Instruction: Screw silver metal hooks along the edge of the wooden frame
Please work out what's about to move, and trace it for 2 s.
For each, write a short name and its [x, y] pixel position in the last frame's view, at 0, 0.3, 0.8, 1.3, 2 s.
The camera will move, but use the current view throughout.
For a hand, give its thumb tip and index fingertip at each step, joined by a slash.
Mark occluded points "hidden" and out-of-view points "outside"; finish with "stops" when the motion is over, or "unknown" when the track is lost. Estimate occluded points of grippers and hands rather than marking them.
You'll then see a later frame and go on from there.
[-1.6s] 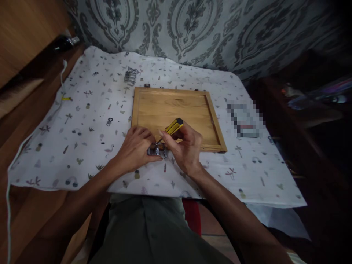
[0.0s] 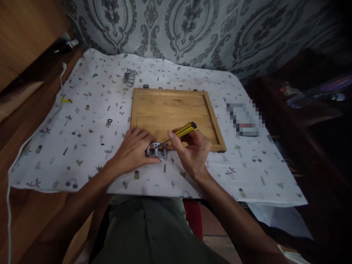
yellow and black screwdriver: [178, 135] [178, 135] [176, 135] [171, 139] [172, 138]
right hand: [168, 132]/[172, 137] [168, 132]/[173, 139] [166, 133]/[173, 141] [160, 135]/[172, 147] [159, 135]/[172, 146]

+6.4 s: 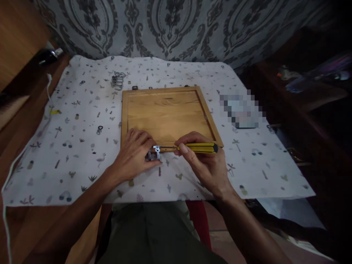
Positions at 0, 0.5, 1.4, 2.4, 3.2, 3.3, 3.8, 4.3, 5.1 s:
yellow and black screwdriver: [190, 147] [184, 145] [174, 139] [171, 133] [163, 130] [164, 128] [166, 128] [165, 129] [163, 132]
right hand: [178, 144]/[177, 149] [173, 142]/[174, 149] [161, 144]/[165, 143] [159, 139]/[166, 132] [157, 133]/[162, 129] [154, 133]/[166, 128] [157, 132]/[169, 127] [160, 134]/[166, 128] [158, 135]/[154, 128]

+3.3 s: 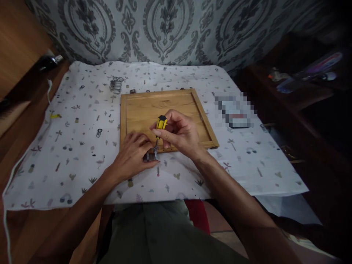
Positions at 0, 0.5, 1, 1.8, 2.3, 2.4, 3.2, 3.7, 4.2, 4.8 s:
yellow and black screwdriver: [160, 129] [162, 129] [161, 130] [159, 133] [160, 133] [160, 134] [160, 133] [162, 132] [174, 129] [167, 132]
right hand: [150, 134]/[163, 129] [154, 133]/[165, 128] [156, 134]/[162, 129] [154, 136]/[151, 129] [154, 141]/[156, 134] [154, 140]/[155, 136] [153, 139]/[158, 134] [152, 140]/[165, 133] [163, 131]/[176, 129] [158, 134]/[170, 132]

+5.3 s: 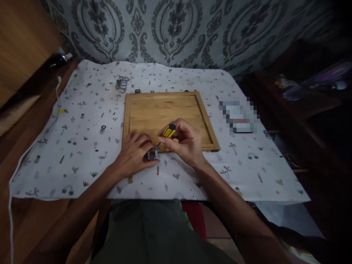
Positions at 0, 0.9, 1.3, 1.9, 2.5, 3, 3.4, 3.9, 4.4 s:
yellow and black screwdriver: [166, 135] [168, 136] [174, 133] [171, 136] stops
left hand: [158, 160]/[155, 149] [158, 160]/[155, 148] [158, 161]/[154, 149] [158, 160]/[154, 150] [158, 160]/[155, 148] [149, 146]/[148, 139] [160, 165]/[155, 145] [159, 162]/[155, 147] [159, 161]/[154, 148]
right hand: [155, 142]/[168, 137] [154, 142]/[168, 140] [164, 131]/[173, 134] [158, 137]/[168, 138] [158, 141]/[161, 138] [160, 138]/[161, 137] [159, 140]/[162, 139] stops

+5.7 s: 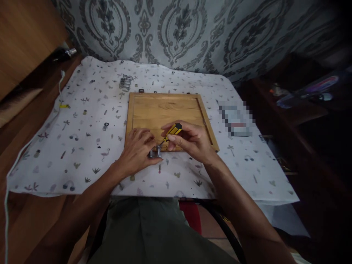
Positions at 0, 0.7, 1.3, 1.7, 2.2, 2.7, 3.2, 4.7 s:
right hand: [167, 137]/[163, 132] [160, 139]/[167, 135] [161, 139]/[169, 136] [163, 138]/[163, 129] [157, 139]/[171, 137] [167, 129]/[179, 131] [163, 132]/[175, 134] [156, 135]/[173, 139]

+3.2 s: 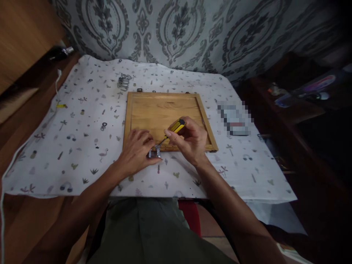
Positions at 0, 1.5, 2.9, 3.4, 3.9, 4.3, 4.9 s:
yellow and black screwdriver: [172, 131] [168, 134] [175, 134] [179, 135] [187, 136] [185, 135] [181, 136]
right hand: [161, 132]/[174, 134] [154, 135]/[172, 139] [166, 130]/[173, 136] [171, 131]/[175, 137] [179, 133]/[182, 138] [178, 133]/[180, 136] [174, 134]/[176, 136]

